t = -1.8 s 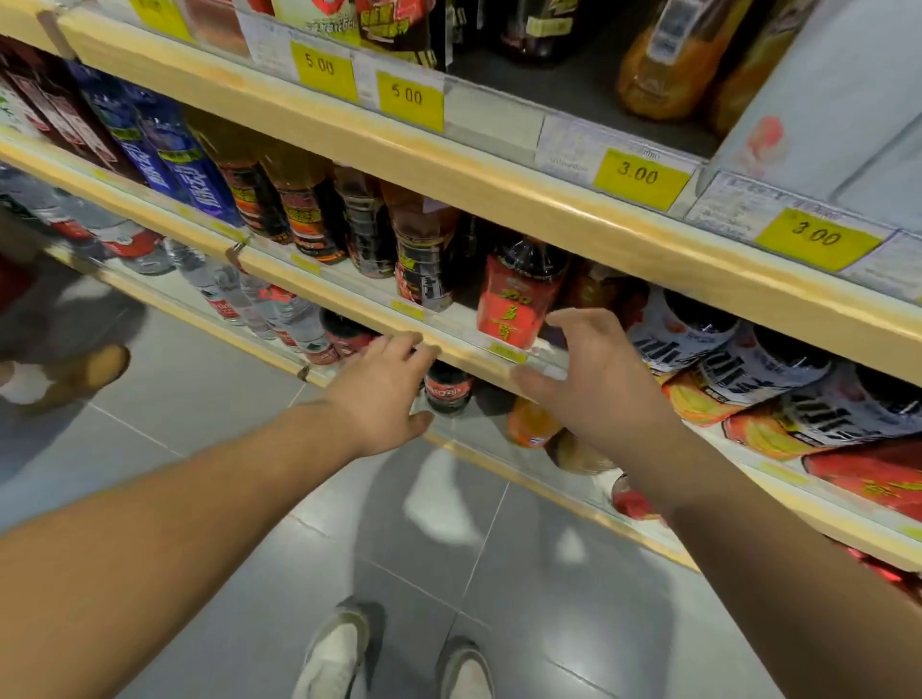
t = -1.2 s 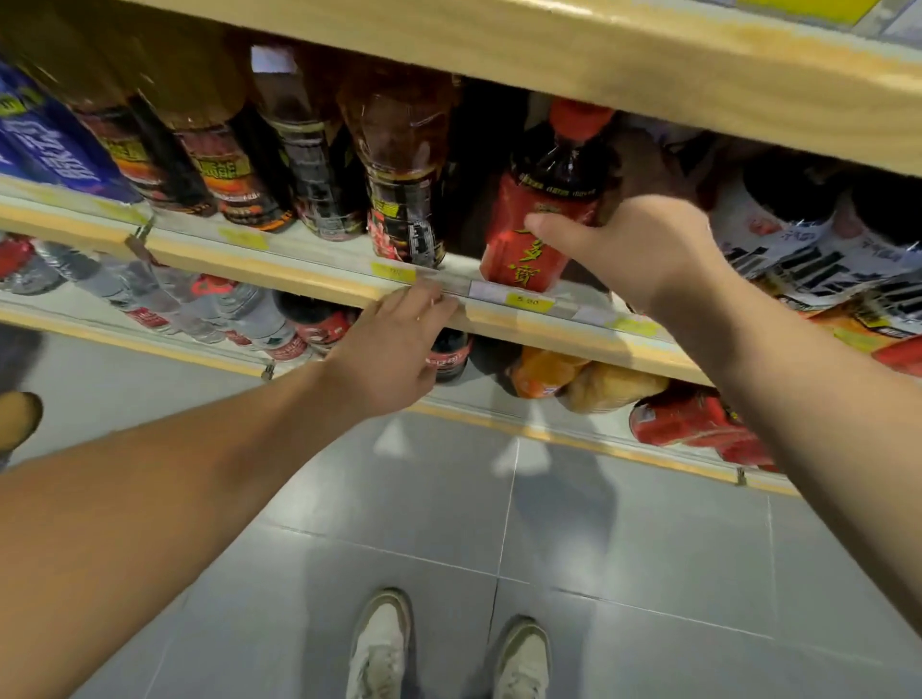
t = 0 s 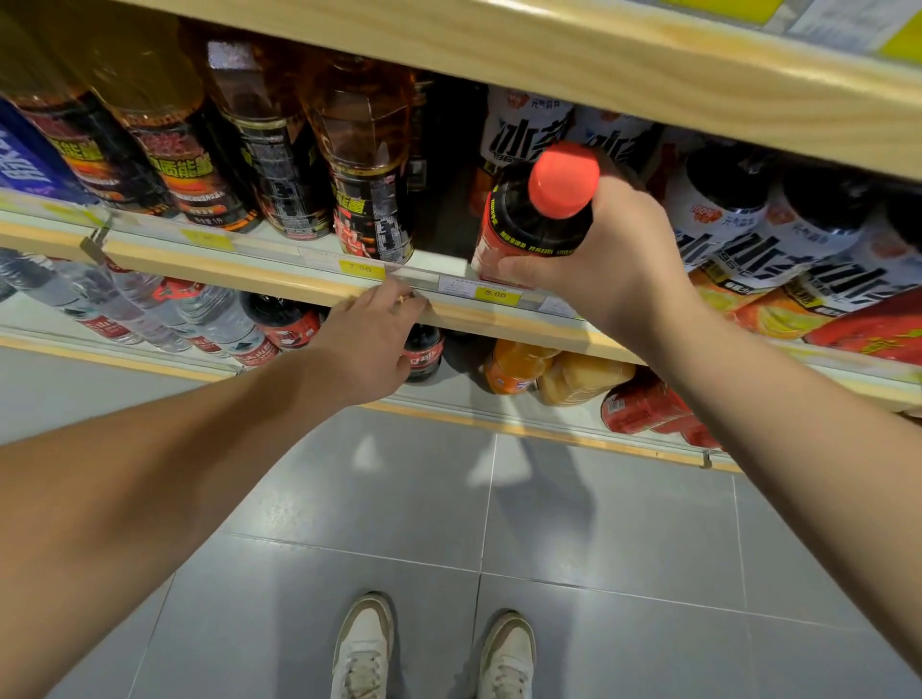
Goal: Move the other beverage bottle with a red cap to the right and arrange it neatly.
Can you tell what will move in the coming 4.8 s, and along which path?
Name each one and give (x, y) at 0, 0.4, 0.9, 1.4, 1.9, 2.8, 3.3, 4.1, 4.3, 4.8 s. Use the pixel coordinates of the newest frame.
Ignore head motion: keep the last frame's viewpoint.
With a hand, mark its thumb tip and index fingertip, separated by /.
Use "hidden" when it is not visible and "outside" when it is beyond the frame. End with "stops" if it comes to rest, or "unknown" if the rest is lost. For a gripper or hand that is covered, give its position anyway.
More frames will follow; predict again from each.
red-capped herbal tea bottle with red label: (530, 223) (644, 257) outside outside outside outside outside outside outside outside
left hand: (410, 355)/(426, 297) (424, 357)/(450, 310) (561, 390)/(584, 338) (718, 429)/(737, 364) (846, 444)/(860, 386) (920, 445)/(900, 393) outside/(902, 399) (902, 440)/(898, 394) (907, 445)/(897, 392) (913, 446)/(901, 384)
right hand: (491, 260)/(537, 213) (600, 299)/(659, 211) (896, 403)/outside outside outside outside outside outside outside outside

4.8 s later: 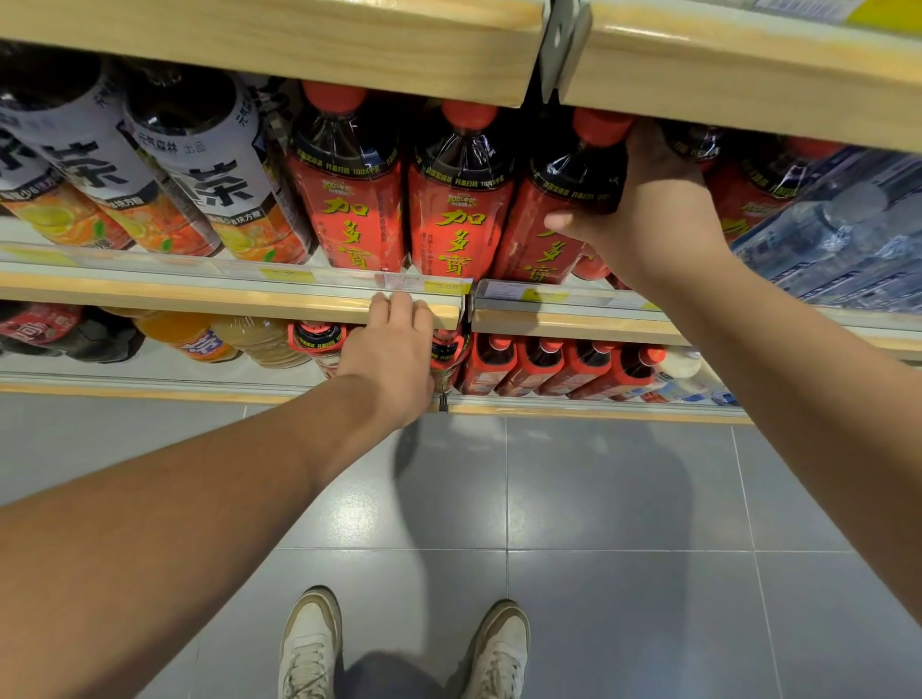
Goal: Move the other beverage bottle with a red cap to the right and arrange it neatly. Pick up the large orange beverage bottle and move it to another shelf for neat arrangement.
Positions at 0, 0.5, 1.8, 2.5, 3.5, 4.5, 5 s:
red-capped herbal tea bottle with red label: (558, 203) (560, 202) (555, 228) stops
large orange soda bottle with blue cap: (184, 333) (184, 333) (184, 333) (184, 333) (184, 333) (172, 306) (205, 319)
left hand: (423, 364)/(416, 297) (426, 365)/(417, 295) (81, 514)/(63, 416) outside (178, 396)/(170, 362) (185, 380)/(157, 345) (169, 377)/(152, 343)
right hand: (550, 209)/(611, 145) (545, 214)/(607, 153) (172, 498)/(203, 394) (30, 463)/(71, 387) (167, 376)/(190, 330) (82, 285)/(117, 258) (102, 322)/(127, 319)

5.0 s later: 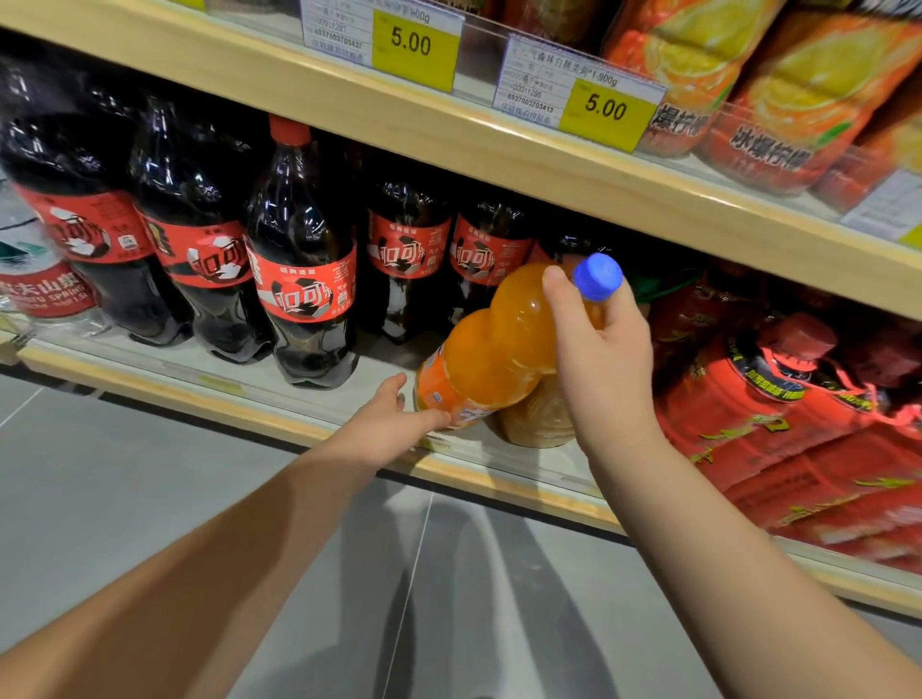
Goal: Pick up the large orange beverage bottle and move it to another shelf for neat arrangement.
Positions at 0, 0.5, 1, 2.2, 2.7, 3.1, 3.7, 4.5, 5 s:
large orange soda bottle with blue cap: (503, 346) (543, 350) (583, 353) hidden hidden hidden hidden hidden hidden
left hand: (457, 411)/(406, 367) (482, 451)/(425, 338) (495, 468)/(435, 362) unknown
right hand: (551, 267)/(552, 282) (644, 260)/(632, 250) (771, 225)/(727, 228) unknown

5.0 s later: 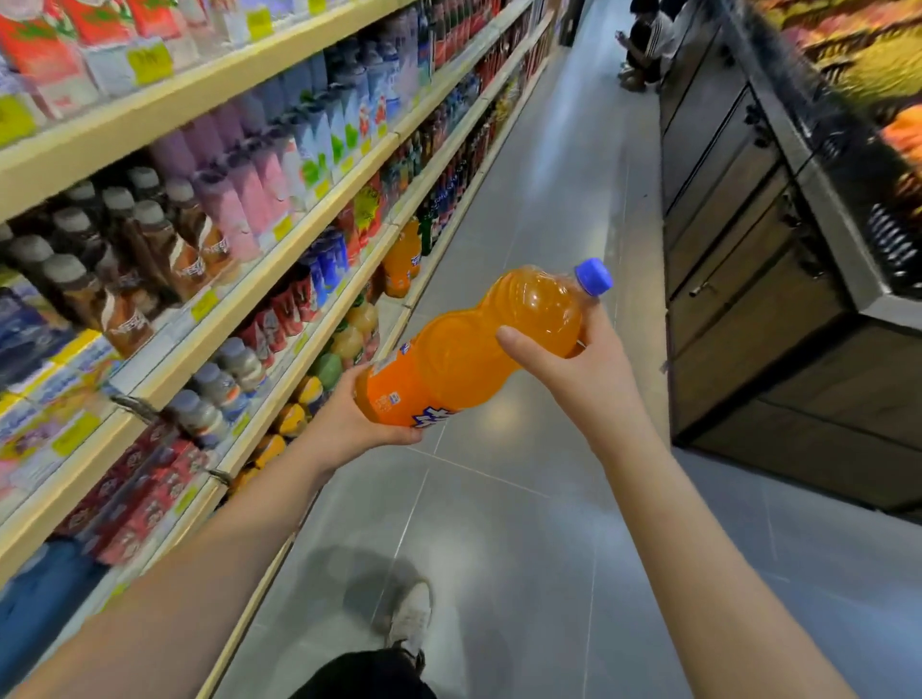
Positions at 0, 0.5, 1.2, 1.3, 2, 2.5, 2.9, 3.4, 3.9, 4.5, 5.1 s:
large orange soda bottle with blue cap: (474, 350) (513, 223) (522, 158) (515, 153) (477, 122) (465, 112) (445, 155) (426, 229) (415, 256) (401, 268) (395, 272)
left hand: (423, 437)/(382, 365) (471, 296)/(435, 254) (501, 225)/(458, 204) (496, 218)/(452, 199) (474, 182)/(427, 178) (477, 170)/(429, 177) (460, 209)/(422, 212) (435, 274)/(402, 277) (421, 293)/(391, 292) (409, 296)/(385, 295) (407, 286)/(379, 291)
right hand: (504, 330)/(548, 280) (543, 182)/(569, 156) (550, 117)/(558, 95) (542, 109)/(547, 90) (492, 84)/(497, 54) (483, 79)/(479, 40) (461, 128)/(451, 98) (439, 213)/(430, 193) (429, 246)/(418, 228) (412, 270)/(404, 245) (402, 276)/(396, 251)

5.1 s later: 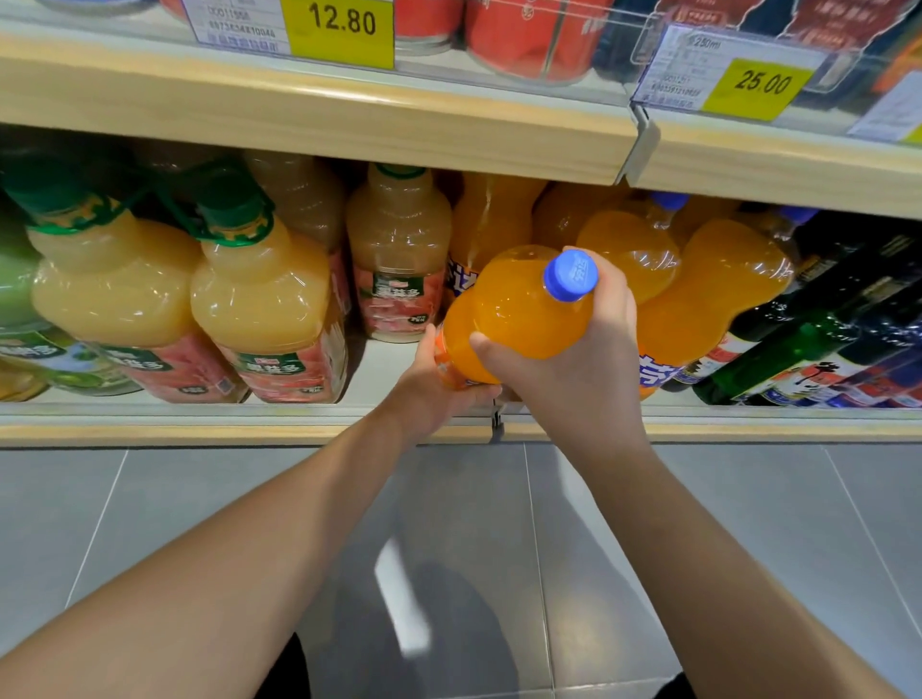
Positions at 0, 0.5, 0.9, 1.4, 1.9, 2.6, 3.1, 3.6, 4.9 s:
large orange soda bottle with blue cap: (516, 314) (499, 288) (491, 281) (491, 277) (489, 275) (499, 278) (508, 284) (508, 281) (549, 146)
left hand: (507, 386)/(468, 322) (506, 354)/(465, 323) (501, 348)/(461, 321) (508, 347)/(471, 323) (502, 349)/(461, 324) (502, 357)/(462, 332) (508, 358)/(471, 323) (510, 367)/(466, 324) (443, 431)/(404, 329)
right hand: (485, 337)/(566, 254) (464, 292)/(542, 229) (460, 254)/(547, 185) (473, 251)/(542, 192) (476, 248)/(531, 195) (486, 262)/(550, 182) (482, 262)/(558, 185) (482, 254)/(568, 190) (499, 375)/(530, 283)

